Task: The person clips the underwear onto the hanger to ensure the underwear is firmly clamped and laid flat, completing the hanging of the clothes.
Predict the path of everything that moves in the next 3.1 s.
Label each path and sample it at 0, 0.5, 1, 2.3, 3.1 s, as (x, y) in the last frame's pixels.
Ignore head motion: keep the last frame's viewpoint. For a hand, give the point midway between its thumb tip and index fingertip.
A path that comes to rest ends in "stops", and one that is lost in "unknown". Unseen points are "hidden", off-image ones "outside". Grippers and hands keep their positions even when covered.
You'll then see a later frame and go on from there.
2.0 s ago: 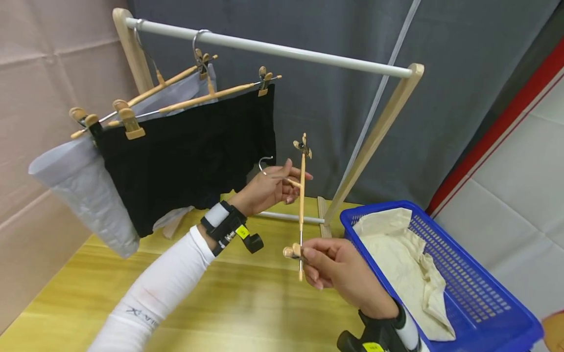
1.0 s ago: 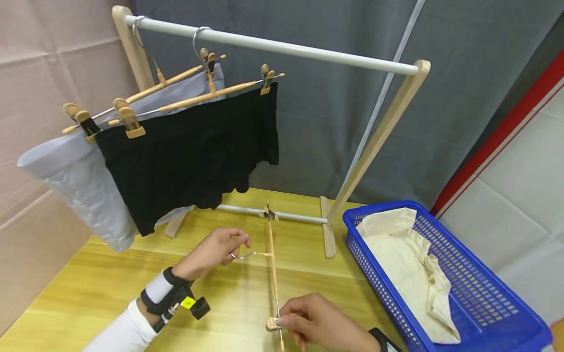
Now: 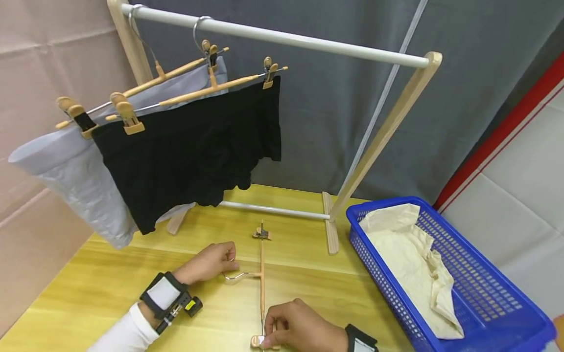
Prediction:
wooden clip hanger: (262, 278) (263, 276) (278, 279) stops
cream underwear: (411, 262) (411, 262) (411, 262) (404, 241) hidden
left hand: (236, 265) (232, 268) (273, 244) (371, 218) unknown
right hand: (265, 347) (265, 346) (289, 317) (391, 275) unknown

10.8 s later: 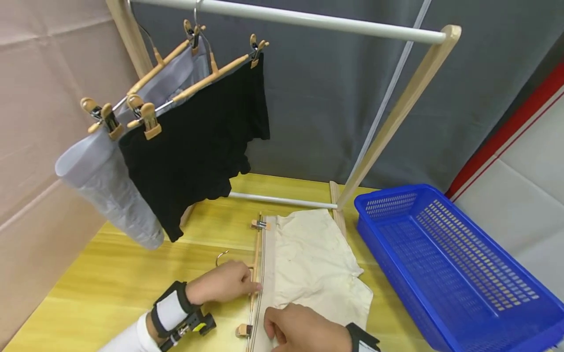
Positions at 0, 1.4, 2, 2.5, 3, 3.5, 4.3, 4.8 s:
wooden clip hanger: (256, 269) (251, 258) (256, 259) (256, 260) (258, 258) (261, 259) stops
left hand: (251, 290) (228, 309) (229, 304) (229, 310) (225, 303) (226, 304) stops
right hand: (271, 348) (253, 310) (262, 316) (256, 317) (251, 313) (250, 314) (245, 317) (246, 305)

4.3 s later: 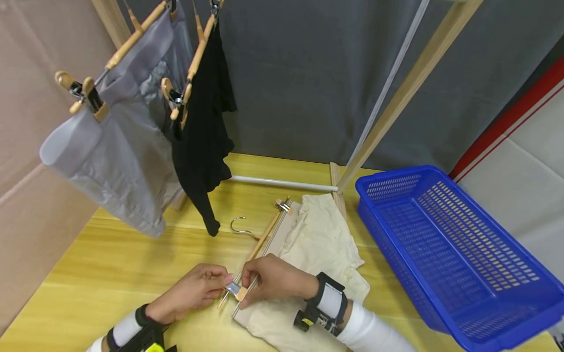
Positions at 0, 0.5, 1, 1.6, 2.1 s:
left hand: (227, 287) (229, 291) (232, 295) (249, 316) unknown
right hand: (245, 300) (246, 289) (252, 270) (261, 267) unknown

